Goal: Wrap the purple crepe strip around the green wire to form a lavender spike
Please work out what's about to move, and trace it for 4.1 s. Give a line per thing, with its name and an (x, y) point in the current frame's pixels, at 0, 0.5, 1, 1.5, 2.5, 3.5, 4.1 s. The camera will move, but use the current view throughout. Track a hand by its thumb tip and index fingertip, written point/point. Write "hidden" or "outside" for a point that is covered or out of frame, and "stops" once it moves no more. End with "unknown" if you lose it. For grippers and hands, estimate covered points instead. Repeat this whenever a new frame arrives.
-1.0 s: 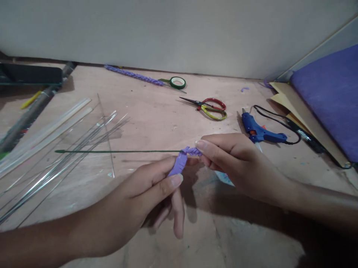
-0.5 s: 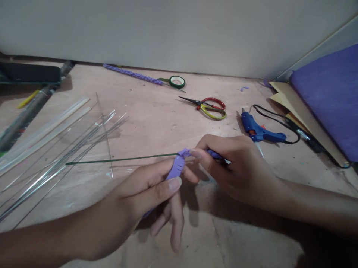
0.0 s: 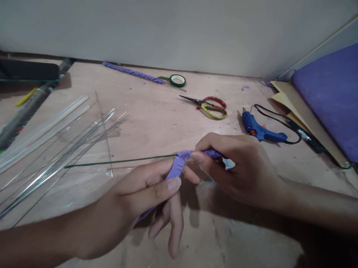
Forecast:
green wire stem: (148, 158) (142, 156) (139, 156) (134, 163) (139, 173) (167, 173) (183, 191)
purple crepe paper strip: (177, 167) (175, 166) (175, 166) (176, 169) (176, 169) (189, 174) (194, 188)
left hand: (189, 175)/(201, 185) (185, 172)/(195, 185) (180, 174)/(191, 189) (179, 176)/(189, 198) (181, 178)/(191, 194) (176, 231)/(157, 257) (191, 197)/(196, 198)
right hand: (193, 154)/(200, 166) (195, 158)/(200, 161) (200, 156)/(202, 160) (194, 156)/(205, 177) (197, 160)/(201, 168) (201, 163)/(208, 165) (204, 190)/(208, 187)

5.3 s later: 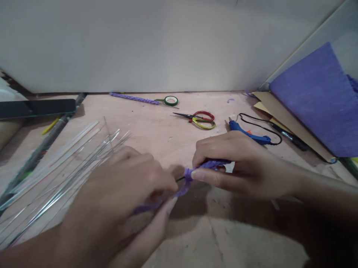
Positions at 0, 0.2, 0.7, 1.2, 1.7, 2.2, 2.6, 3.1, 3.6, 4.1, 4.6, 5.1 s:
green wire stem: (179, 179) (180, 186) (174, 174) (168, 194) (174, 199) (183, 194) (186, 193) (188, 196) (186, 182) (185, 190) (186, 204) (182, 204)
purple crepe paper strip: (185, 185) (185, 191) (169, 199) (183, 172) (186, 171) (183, 168) (193, 173) (194, 172) (180, 182) (190, 176) (175, 195) (188, 197)
left hand: (169, 192)/(177, 200) (184, 194)/(180, 201) (187, 178)/(180, 193) (180, 164)/(176, 177) (176, 165)/(169, 182) (179, 170)/(172, 191) (180, 172)/(172, 181) (181, 182)/(180, 185) (179, 165)/(161, 188) (181, 176)/(166, 189) (181, 181)/(176, 187) (182, 183)/(171, 203)
right hand: (192, 178)/(197, 179) (188, 188)/(195, 188) (186, 203)/(172, 204) (189, 189)/(186, 191) (191, 178)/(194, 182) (191, 162)/(187, 172) (184, 178)/(177, 179) (180, 182)/(180, 181) (187, 188)/(179, 172) (192, 171)/(182, 174) (181, 180)/(180, 168) (192, 182)/(188, 188)

